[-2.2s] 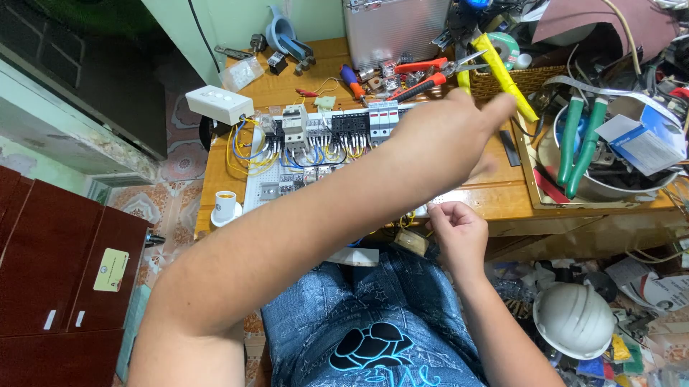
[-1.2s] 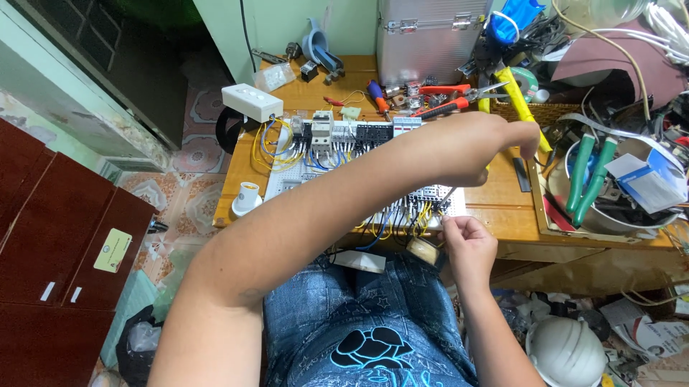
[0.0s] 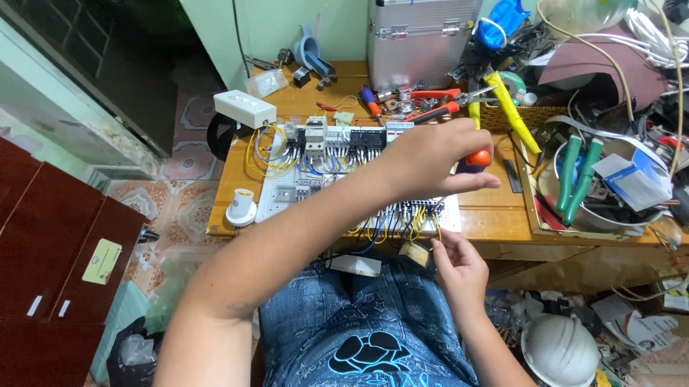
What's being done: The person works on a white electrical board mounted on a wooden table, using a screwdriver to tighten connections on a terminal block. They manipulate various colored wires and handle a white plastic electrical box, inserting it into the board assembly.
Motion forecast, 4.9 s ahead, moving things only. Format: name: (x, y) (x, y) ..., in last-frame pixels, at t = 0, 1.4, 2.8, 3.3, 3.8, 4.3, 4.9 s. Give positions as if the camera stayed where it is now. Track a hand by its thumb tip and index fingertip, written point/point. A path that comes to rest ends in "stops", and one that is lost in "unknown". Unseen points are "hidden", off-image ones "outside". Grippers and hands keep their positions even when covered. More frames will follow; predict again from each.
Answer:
blue and orange screwdriver: (469, 168) (488, 161) (280, 275) (295, 253) (337, 267) (429, 144) (440, 145)
short black wire with white ends: hidden hidden hidden (463, 180) (444, 223) stops
left hand: (494, 183)/(488, 158) (483, 177)/(503, 133) (297, 272)/(304, 261) (300, 255)/(311, 236) (344, 272)/(339, 237) (442, 148)/(441, 107) (449, 138)/(457, 101)
right hand: (436, 243)/(439, 230) (468, 222)/(467, 223) (370, 148)/(373, 143) (469, 212)/(473, 200) (450, 233)/(454, 223) (447, 228)/(452, 220) (450, 226)/(454, 223)

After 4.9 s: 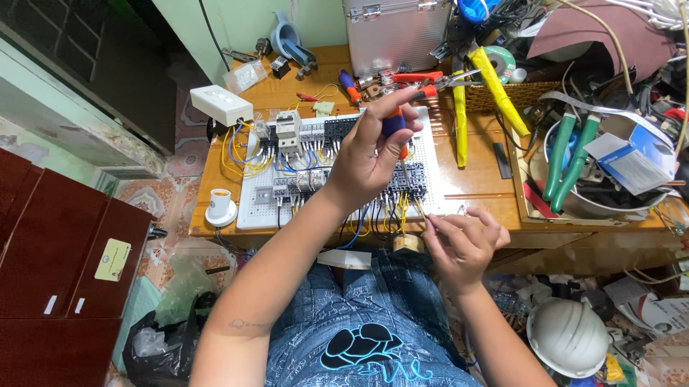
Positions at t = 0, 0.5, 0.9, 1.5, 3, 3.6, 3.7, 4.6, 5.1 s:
blue and orange screwdriver: (398, 138) (413, 124) (426, 124) hidden hidden hidden hidden hidden hidden
short black wire with white ends: (426, 218) (421, 211) (420, 209) stops
left hand: (408, 130)/(412, 88) (428, 110)/(431, 69) (441, 123)/(460, 79) (461, 137)/(487, 98) (478, 141)/(447, 119) (445, 137)/(479, 68) (452, 131)/(470, 89) (448, 130)/(462, 96) (442, 137)/(463, 87)
right hand: (429, 220)/(432, 217) (418, 212)/(423, 211) (416, 212)/(422, 210) stops

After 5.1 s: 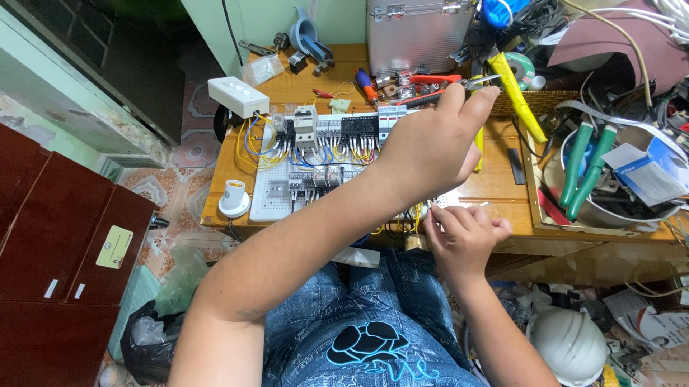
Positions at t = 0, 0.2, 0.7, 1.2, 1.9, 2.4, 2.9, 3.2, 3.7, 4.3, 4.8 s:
blue and orange screwdriver: hidden hidden hidden hidden (446, 127) hidden hidden hidden hidden (436, 169) (432, 165)
short black wire with white ends: (431, 207) (431, 208) (430, 205) (429, 206) (445, 226) (443, 236) (448, 236) (437, 228) (436, 226) (436, 221) (434, 220)
left hand: (466, 138)/(491, 90) (468, 139)/(494, 93) (475, 149)/(495, 92) (479, 132)/(481, 114) (470, 126)/(491, 88) (429, 251)/(442, 231) (431, 250)/(434, 240) (426, 251)/(428, 240) (416, 221)/(426, 203) (446, 128)/(461, 112) (438, 122)/(454, 106)
right hand: (430, 212)/(431, 211) (430, 211)/(431, 210) (429, 208)/(429, 208) (429, 209)/(428, 207) (454, 237)/(455, 230) (445, 266)/(447, 263) (470, 229)/(470, 226) (441, 215)/(443, 210) (433, 213)/(435, 208) stops

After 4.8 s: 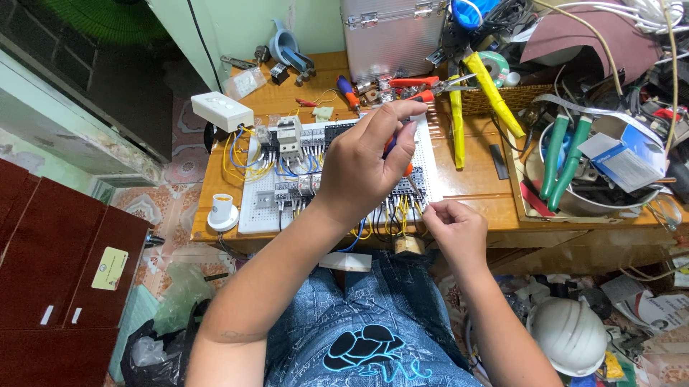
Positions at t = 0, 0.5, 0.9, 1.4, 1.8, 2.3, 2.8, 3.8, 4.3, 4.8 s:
left hand: (409, 126)/(422, 109) (428, 129)/(439, 112) (448, 130)/(456, 114) (453, 129)/(461, 112) (447, 129)/(457, 113) (456, 132)/(466, 111) (453, 127)/(465, 108) (470, 137)/(472, 116) (466, 145)/(485, 113) (478, 134)/(466, 120)

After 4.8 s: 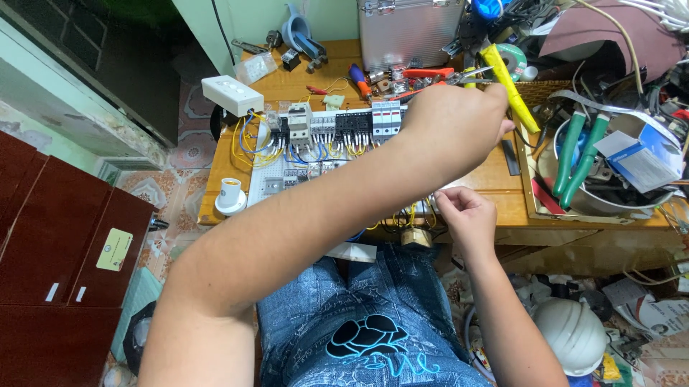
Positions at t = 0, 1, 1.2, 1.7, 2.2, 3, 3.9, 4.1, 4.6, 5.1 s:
blue and orange screwdriver: hidden hidden (438, 177) (444, 170) (446, 170) (437, 83) (318, 148) stops
left hand: (496, 126)/(484, 111) (483, 161)/(508, 166) (500, 151)/(496, 130) (500, 142)/(496, 130) (494, 145)/(500, 122) (434, 69)/(439, 59) (308, 156)/(316, 148) (307, 156)/(315, 146) (296, 172)/(302, 160) (256, 212)/(259, 208)
right hand: (436, 197)/(435, 194) (434, 194)/(433, 192) (435, 195)/(434, 192) (435, 195)/(434, 193) (436, 195)/(435, 192) (447, 220)/(450, 195) (435, 183)/(440, 191) (431, 208)/(433, 212) (458, 214)/(457, 198) (457, 126)/(462, 108)

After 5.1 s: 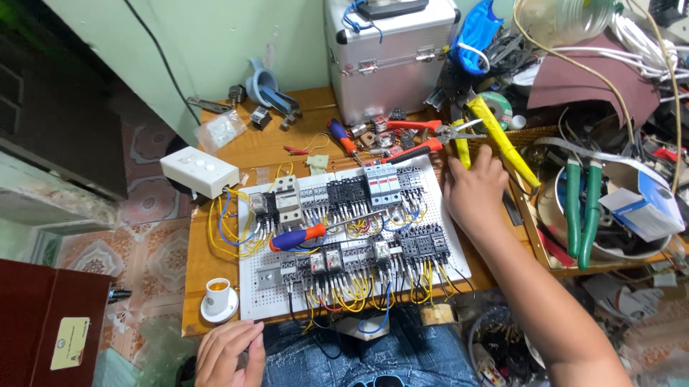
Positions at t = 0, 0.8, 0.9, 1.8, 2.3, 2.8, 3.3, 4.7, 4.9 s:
blue and orange screwdriver: (315, 231) (315, 231) (315, 231) (315, 237) (404, 277) (454, 275) hidden hidden hidden
short red wire with white ends: hidden (471, 189) (487, 205) (471, 290) (461, 278) (458, 282) (461, 284) (453, 280) (454, 281)
left hand: (258, 332)/(261, 326) (283, 311)/(276, 295) (277, 311)/(273, 297) (295, 247)/(293, 231) (377, 281)/(359, 239) (449, 273)/(462, 232) (493, 214)/(523, 156) (517, 228)/(511, 206) (489, 214)/(493, 186)
right hand: (451, 178)/(452, 158) (480, 203)/(480, 199) (492, 214)/(499, 215) (461, 292)/(462, 279) (456, 277)/(457, 271) (452, 279)/(454, 278) (454, 282)/(454, 279) (444, 275)/(442, 274) (444, 275)/(443, 274)

